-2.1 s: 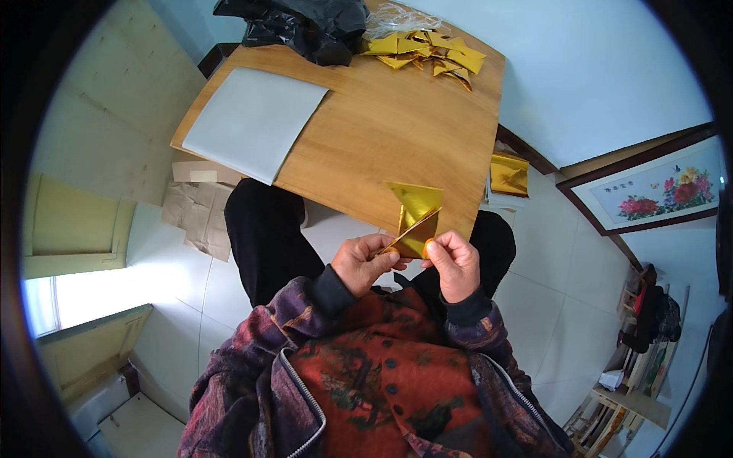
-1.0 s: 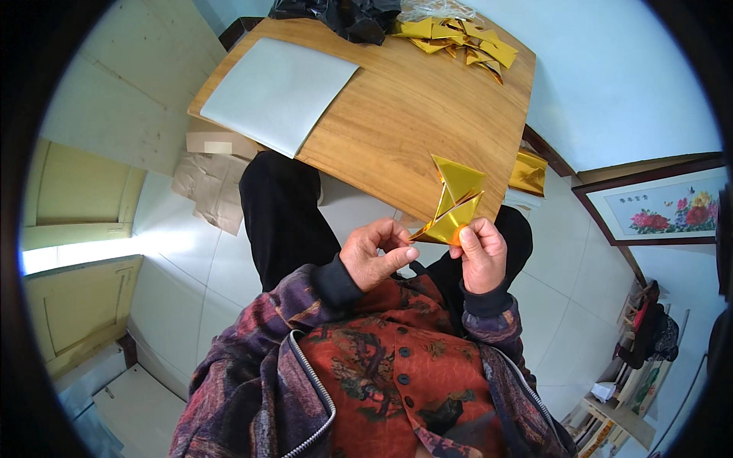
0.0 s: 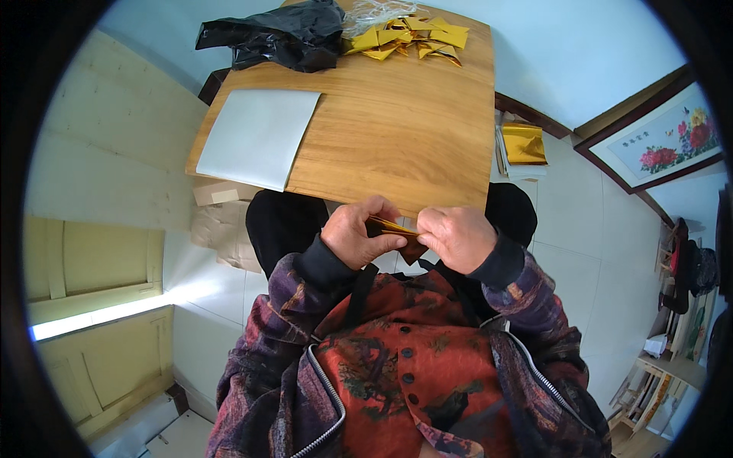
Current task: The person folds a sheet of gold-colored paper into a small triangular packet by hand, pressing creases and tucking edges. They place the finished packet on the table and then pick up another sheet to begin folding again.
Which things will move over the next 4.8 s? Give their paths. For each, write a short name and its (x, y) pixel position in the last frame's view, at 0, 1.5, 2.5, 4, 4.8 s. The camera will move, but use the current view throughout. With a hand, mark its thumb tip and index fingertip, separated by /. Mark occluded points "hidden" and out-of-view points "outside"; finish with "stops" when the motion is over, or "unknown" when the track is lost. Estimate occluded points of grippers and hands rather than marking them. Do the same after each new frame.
left hand: (401, 243)/(393, 216) (399, 248)/(390, 252) (399, 241)/(388, 247) (386, 267)/(398, 261) (406, 250)/(395, 249)
right hand: (420, 240)/(430, 234) (437, 237)/(443, 240) (434, 234)/(437, 234) (440, 234)/(441, 245) (426, 245)/(428, 242)

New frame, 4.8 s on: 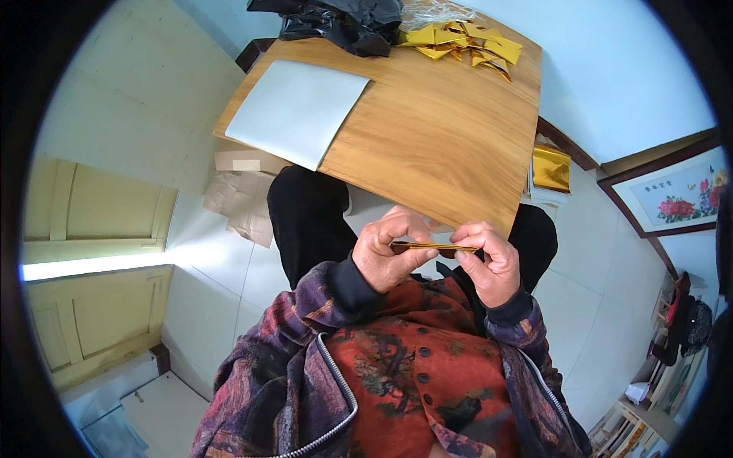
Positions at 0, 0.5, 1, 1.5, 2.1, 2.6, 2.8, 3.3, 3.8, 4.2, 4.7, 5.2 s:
folded gold foil paper: (436, 247) (435, 246) (433, 245) (433, 243) (430, 245) (437, 252) (440, 251) (437, 251) (435, 265) stops
left hand: (437, 254)/(426, 250) (413, 234)/(428, 238) (389, 209)/(414, 232) (379, 205)/(410, 230) (412, 226)/(412, 211) (430, 254)/(423, 251) (433, 254)/(428, 253) (430, 243)/(440, 236) (434, 238)/(446, 239) (431, 243)/(446, 240) (423, 237)/(434, 237) (427, 247)/(435, 248)
right hand: (455, 252)/(457, 249) (459, 254)/(458, 249) (461, 249)/(461, 250) (461, 246)/(460, 247) (450, 249)/(452, 252) (449, 255)/(454, 255) (450, 252)/(454, 250) (452, 246)/(461, 234) (454, 252)/(458, 244) (459, 245)/(456, 241) (434, 282)/(439, 245) (451, 258)/(451, 241)

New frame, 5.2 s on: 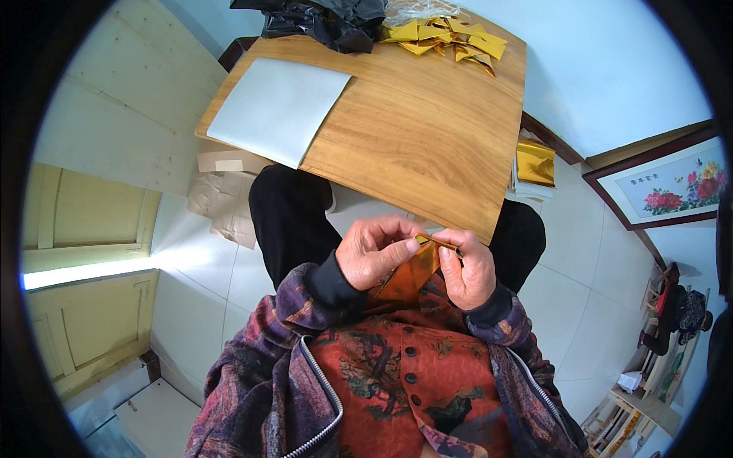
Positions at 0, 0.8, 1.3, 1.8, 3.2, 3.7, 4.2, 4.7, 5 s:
left hand: (412, 243)/(420, 244) (417, 242)/(417, 244) (415, 241)/(415, 243) (410, 237)/(416, 240) (414, 243)/(417, 236) (419, 252)/(424, 217) (419, 254)/(415, 235) (404, 253)/(401, 240) (399, 267)/(401, 238)
right hand: (437, 253)/(436, 236) (439, 253)/(437, 237) (443, 245)/(441, 234) (428, 259)/(426, 244) (433, 243)/(428, 232) (428, 239)/(428, 246) (429, 236)/(429, 245) (431, 220)/(430, 232) (434, 221)/(432, 232)

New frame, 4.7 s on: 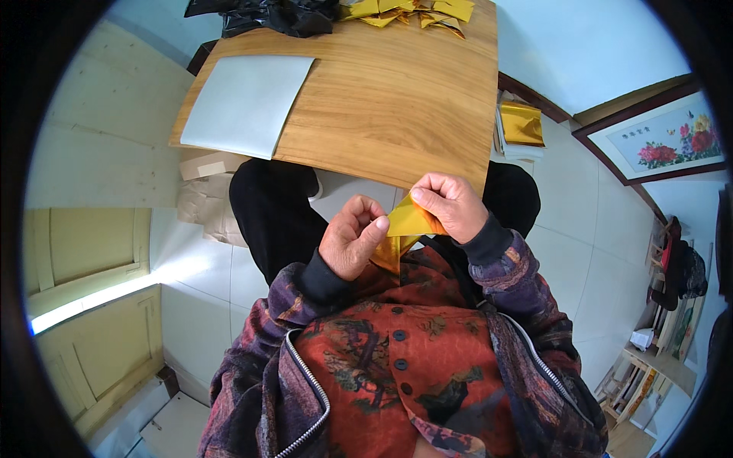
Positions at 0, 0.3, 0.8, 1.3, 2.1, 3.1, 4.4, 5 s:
folded gold foil paper: (405, 228) (403, 226) (403, 225) (405, 224) (404, 225) (399, 208) (395, 160) (394, 161)
left hand: (387, 228)/(383, 216) (386, 244)/(384, 214) (387, 244)/(386, 217) (388, 226)/(383, 218) (385, 222)/(379, 221) (377, 199)/(378, 206) (398, 204)/(390, 150) (378, 184)/(388, 151)
right hand: (412, 191)/(413, 203) (415, 191)/(415, 204) (417, 194)/(419, 203) (419, 197)/(423, 203) (417, 201)/(421, 205) (412, 190)/(422, 205) (395, 208)/(404, 146) (392, 210)/(400, 146)

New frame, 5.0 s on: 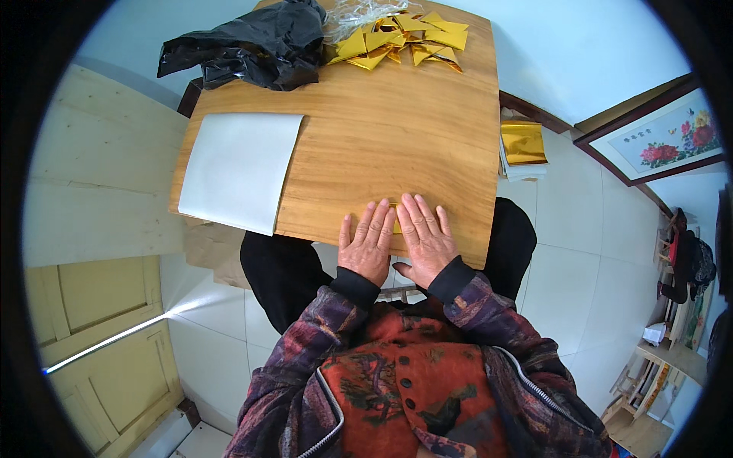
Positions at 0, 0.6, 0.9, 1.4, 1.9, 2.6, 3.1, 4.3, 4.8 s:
folded gold foil paper: (396, 219) (403, 217) (403, 215) (398, 211) (394, 215) (396, 222) (386, 232) (409, 268) (405, 268)
right hand: (398, 265)/(401, 206) (422, 269)/(430, 210) (416, 267)/(413, 215) (404, 266)/(408, 205) (397, 269)/(400, 208) (418, 224)/(421, 195) (411, 236)/(418, 222) (425, 261)/(427, 263) (423, 274)/(440, 274)

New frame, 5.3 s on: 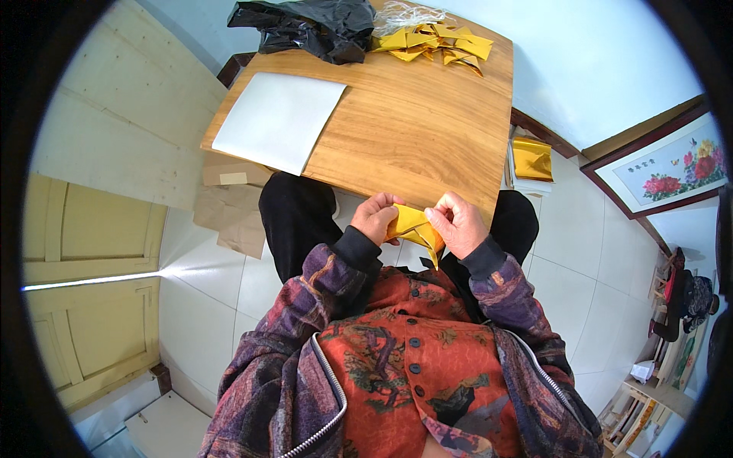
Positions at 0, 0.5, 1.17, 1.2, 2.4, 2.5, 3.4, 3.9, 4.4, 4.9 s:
folded gold foil paper: (413, 228) (414, 213) (414, 180) (416, 181) (428, 185) (429, 185) (426, 186) (425, 185) (424, 184) (413, 184)
left hand: (394, 208)/(402, 204) (389, 199)/(395, 190) (398, 171)/(401, 150) (400, 176)/(406, 153) (401, 221)/(428, 179) (401, 220)/(428, 179) (397, 218)/(431, 186) unknown
right hand: (425, 212)/(439, 218) (439, 203)/(440, 215) (414, 215)/(437, 168) (413, 217)/(436, 169) (440, 240)/(460, 180) (435, 238)/(453, 177) (439, 259)/(444, 209) (452, 245)/(470, 203) (426, 246)/(440, 196) (410, 222)/(424, 171)

